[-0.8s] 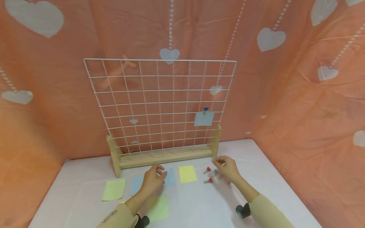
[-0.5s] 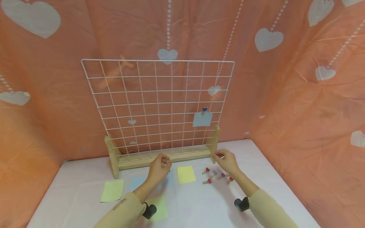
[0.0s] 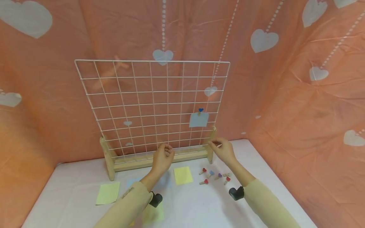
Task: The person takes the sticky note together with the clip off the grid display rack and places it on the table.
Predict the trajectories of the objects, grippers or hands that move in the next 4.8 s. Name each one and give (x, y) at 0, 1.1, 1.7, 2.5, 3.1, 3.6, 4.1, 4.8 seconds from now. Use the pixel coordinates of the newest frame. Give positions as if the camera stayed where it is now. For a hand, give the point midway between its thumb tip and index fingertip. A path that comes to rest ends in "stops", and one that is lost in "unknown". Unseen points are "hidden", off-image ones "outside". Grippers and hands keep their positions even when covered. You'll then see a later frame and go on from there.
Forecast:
light blue sticky note: (198, 120) (198, 120) (198, 120) (197, 121) (198, 122) (198, 123) (198, 128) (194, 140)
wooden clip with dark blue heart: (200, 111) (200, 111) (200, 111) (200, 110) (201, 112) (202, 112) (206, 114) (210, 129)
left hand: (171, 151) (185, 129) (190, 122) (191, 123) (191, 124) (191, 125) (189, 131) (184, 143)
right hand: (207, 143) (203, 122) (202, 113) (198, 108) (199, 110) (200, 109) (205, 113) (208, 127)

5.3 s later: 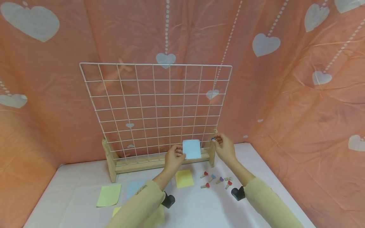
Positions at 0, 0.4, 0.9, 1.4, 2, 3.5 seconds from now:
light blue sticky note: (192, 149) (189, 155) (187, 164) (186, 175) (185, 184) (186, 204)
wooden clip with dark blue heart: (213, 139) (215, 146) (219, 155) (222, 165) (221, 179) (220, 189)
left hand: (182, 152) (179, 158) (177, 167) (176, 177) (175, 186) (176, 202)
right hand: (211, 139) (213, 146) (218, 155) (221, 165) (221, 177) (218, 188)

